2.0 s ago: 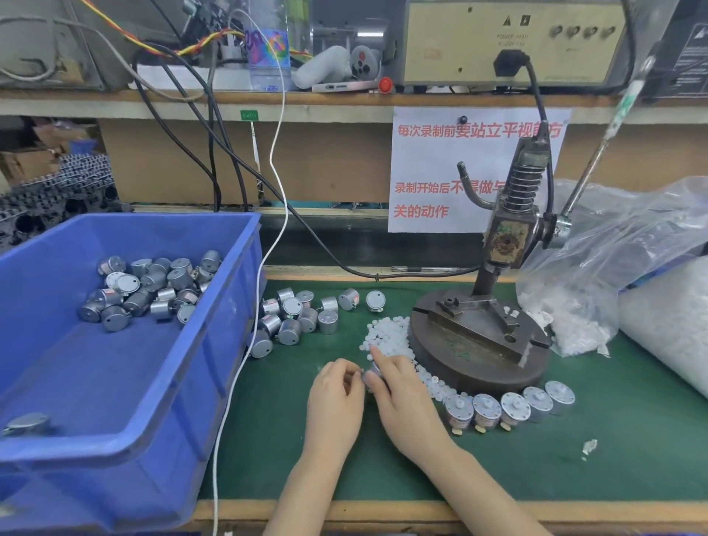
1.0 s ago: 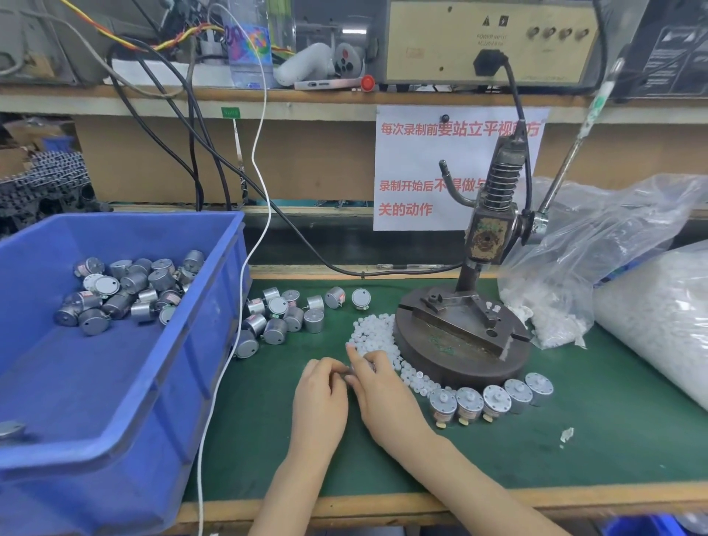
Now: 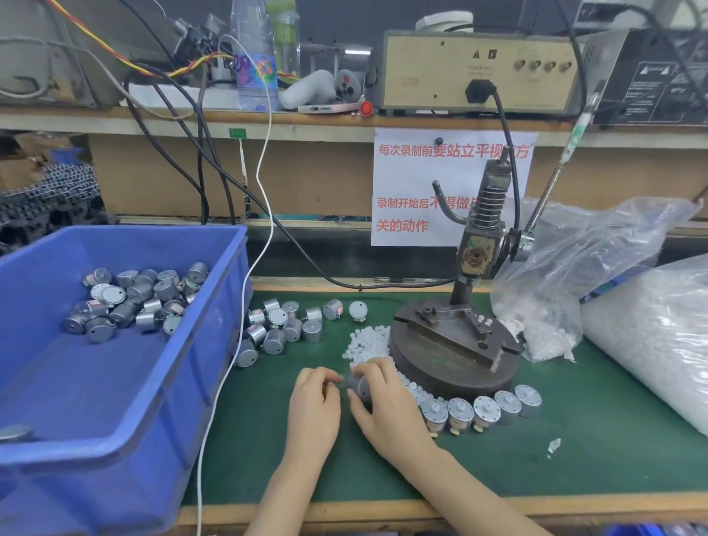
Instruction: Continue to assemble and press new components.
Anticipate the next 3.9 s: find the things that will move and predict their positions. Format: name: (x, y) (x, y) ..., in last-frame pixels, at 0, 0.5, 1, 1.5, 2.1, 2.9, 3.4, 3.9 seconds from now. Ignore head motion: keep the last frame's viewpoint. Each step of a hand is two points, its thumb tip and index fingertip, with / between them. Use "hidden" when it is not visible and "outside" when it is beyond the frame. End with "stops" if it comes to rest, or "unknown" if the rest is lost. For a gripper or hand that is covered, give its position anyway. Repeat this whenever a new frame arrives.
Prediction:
press lever handle: (566, 156) (566, 156) (566, 156) (566, 156) (566, 156) (587, 178) (565, 161) (565, 161)
small silver motor: (360, 387) (437, 324) (455, 320) stops
right hand: (349, 388)/(351, 367) (416, 317)/(428, 322) (443, 322)/(454, 304) (447, 314)/(458, 307) (442, 315)/(465, 301) (522, 237)/(524, 219) (512, 283)/(536, 253) (443, 320)/(454, 306)

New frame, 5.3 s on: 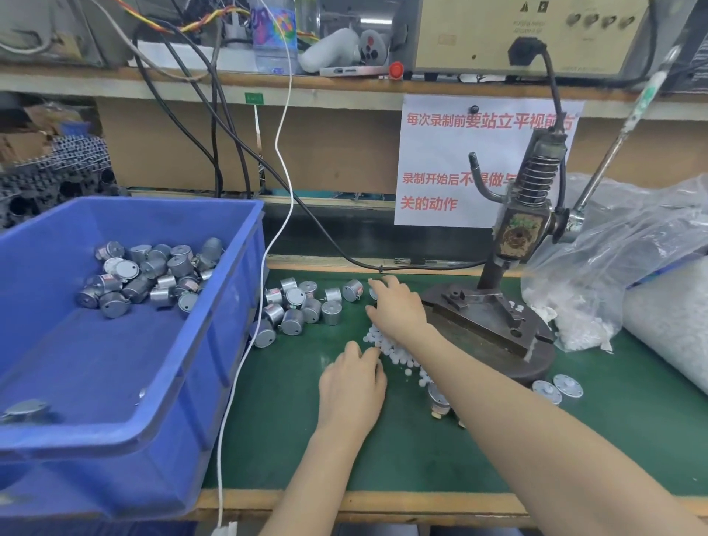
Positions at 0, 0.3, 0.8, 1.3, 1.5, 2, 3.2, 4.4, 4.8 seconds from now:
small silver motor: (376, 292) (381, 295) (376, 329) (373, 373) (373, 377) (368, 383) (390, 361) (504, 300) (494, 305)
left hand: (377, 354)/(376, 347) (375, 355)/(373, 349) (371, 375)/(367, 375) (366, 381)/(368, 363) (337, 378)/(355, 357) (337, 363)/(357, 363) (384, 375)/(390, 343) (379, 378)/(390, 353) (379, 378)/(392, 355)
right hand: (370, 301)/(372, 275) (388, 302)/(388, 277) (364, 324)/(368, 305) (377, 360)/(377, 331) (376, 363)/(374, 334) (363, 370)/(364, 334) (393, 354)/(382, 328) (487, 304)/(503, 291) (478, 308)/(497, 300)

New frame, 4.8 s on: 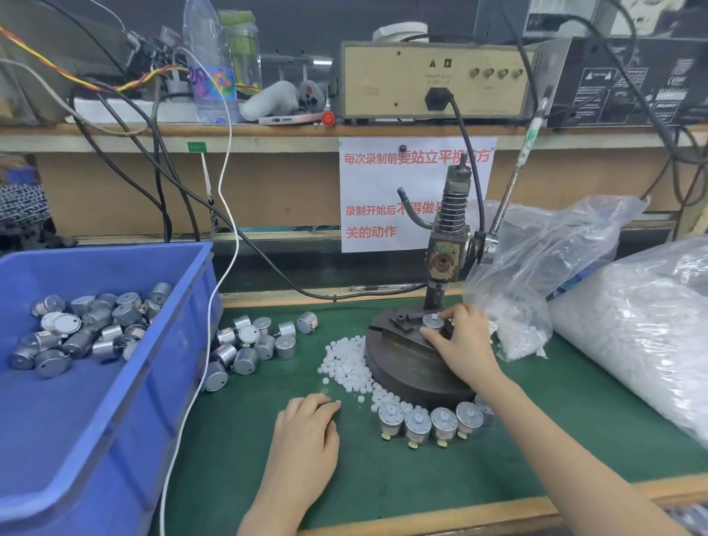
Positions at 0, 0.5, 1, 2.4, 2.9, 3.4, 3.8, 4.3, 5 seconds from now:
press lever handle: (522, 159) (522, 159) (542, 180) (520, 164) stops
small silver motor: (434, 325) (432, 325) (432, 325) (507, 380) (524, 421) stops
bunch of small silver motors: (249, 346) (249, 346) (249, 346) (249, 346) (249, 346) (249, 346) (252, 344) (257, 339) (245, 366)
left hand: (331, 408)/(344, 384) (324, 408)/(341, 391) (311, 410)/(335, 401) (310, 411)/(332, 407) (309, 410)/(332, 407) (278, 399)/(303, 383) (284, 331)/(262, 309) (306, 316)/(280, 307) (287, 355)/(273, 354)
right hand: (422, 328)/(439, 319) (490, 279)/(505, 243) (495, 230)/(499, 223) (480, 374)/(504, 371) (503, 410)/(530, 390) (318, 408)/(320, 398) (317, 410)/(318, 404) (317, 426)/(321, 416) (318, 437)/(319, 425)

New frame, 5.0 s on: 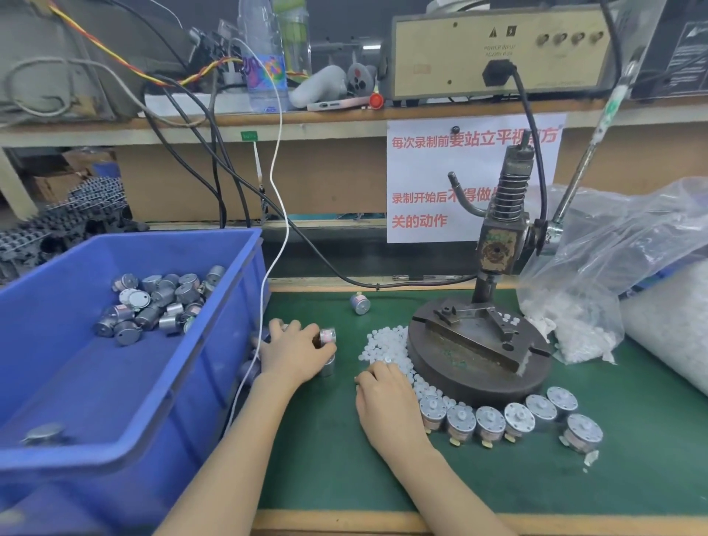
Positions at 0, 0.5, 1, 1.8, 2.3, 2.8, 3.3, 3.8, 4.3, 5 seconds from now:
small silver motor: hidden hidden (330, 375) (324, 369) (358, 388) (363, 390) (361, 387) (351, 395) (342, 400) (354, 410)
left hand: (329, 340)/(316, 339) (340, 352)/(326, 350) (344, 382)/(335, 363) (346, 372)/(337, 358) (365, 398)/(360, 347) (361, 407)/(347, 397) (328, 400)/(338, 378) (319, 394)/(335, 377) (316, 389)/(331, 371) (328, 384)/(343, 373)
right hand: (357, 422)/(358, 411) (359, 375)/(354, 372) (345, 386)/(345, 380) (354, 382)/(351, 349) (344, 392)/(342, 372) (351, 393)/(353, 366) (348, 385)/(352, 363) (347, 385)/(345, 348) (333, 396)/(333, 355) (348, 432)/(362, 408)

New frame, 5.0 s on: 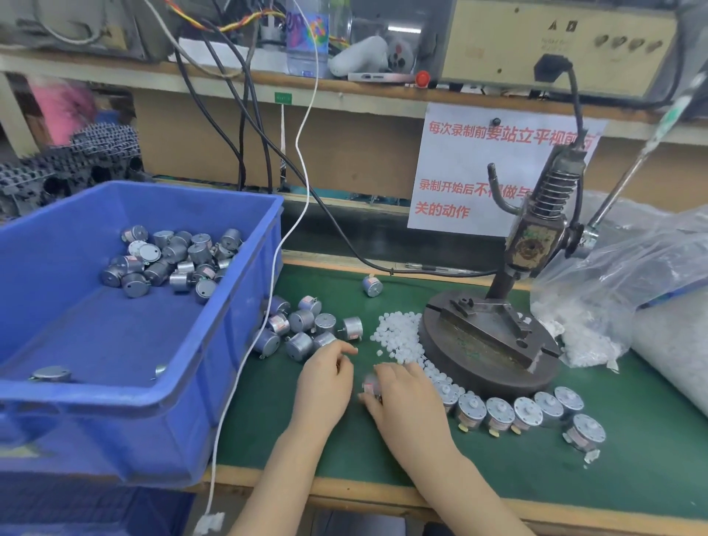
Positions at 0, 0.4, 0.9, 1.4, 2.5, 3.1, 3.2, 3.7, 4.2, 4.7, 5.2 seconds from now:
press lever handle: (648, 148) (648, 148) (648, 148) (648, 148) (651, 214) (653, 157) (641, 150) stops
small silver motor: (372, 386) (395, 373) (501, 313) (500, 313) (500, 313) (500, 313) (500, 313) (492, 313) (419, 394) hidden hidden
left hand: (340, 359)/(356, 350) (340, 361)/(354, 353) (341, 356)/(349, 345) (342, 357)/(351, 346) (353, 357)/(357, 352) (351, 358)/(358, 351) (351, 358)/(358, 351) (349, 363)/(355, 365) (335, 362)/(325, 334) (337, 359)/(334, 335) (337, 350)/(329, 326)
right hand: (358, 407)/(374, 385) (380, 379)/(386, 362) (486, 313)/(502, 305) (526, 296)/(557, 265) (583, 230)/(593, 232) (627, 196)/(628, 167) (623, 216)/(640, 194) (484, 315)/(491, 298) (405, 393)/(396, 363) (378, 343)/(375, 327) (370, 414)/(370, 395)

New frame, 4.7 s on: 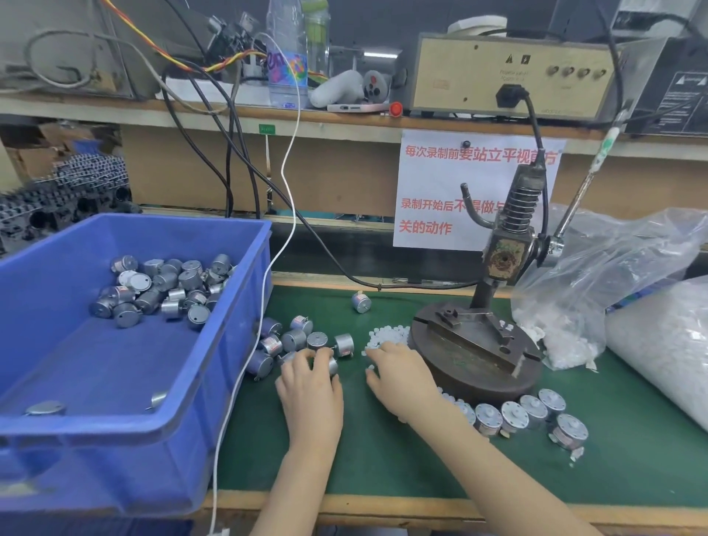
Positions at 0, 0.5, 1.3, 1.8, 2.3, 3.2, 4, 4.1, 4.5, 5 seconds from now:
small silver motor: (329, 365) (327, 364) (324, 357) (354, 370) (367, 370) (341, 386) (334, 391) stops
left hand: (331, 377)/(327, 353) (330, 368)/(321, 345) (329, 357)/(324, 338) (352, 370)/(354, 355) (355, 397)/(351, 385) (307, 400)/(332, 381) stops
right hand: (369, 358)/(366, 342) (365, 429)/(364, 409) (348, 376)/(342, 358) (338, 379)/(344, 354) (363, 363)/(363, 361) (339, 376)/(337, 347) (332, 378)/(332, 348) (334, 377)/(333, 346) (330, 381)/(329, 347) (329, 382)/(328, 348)

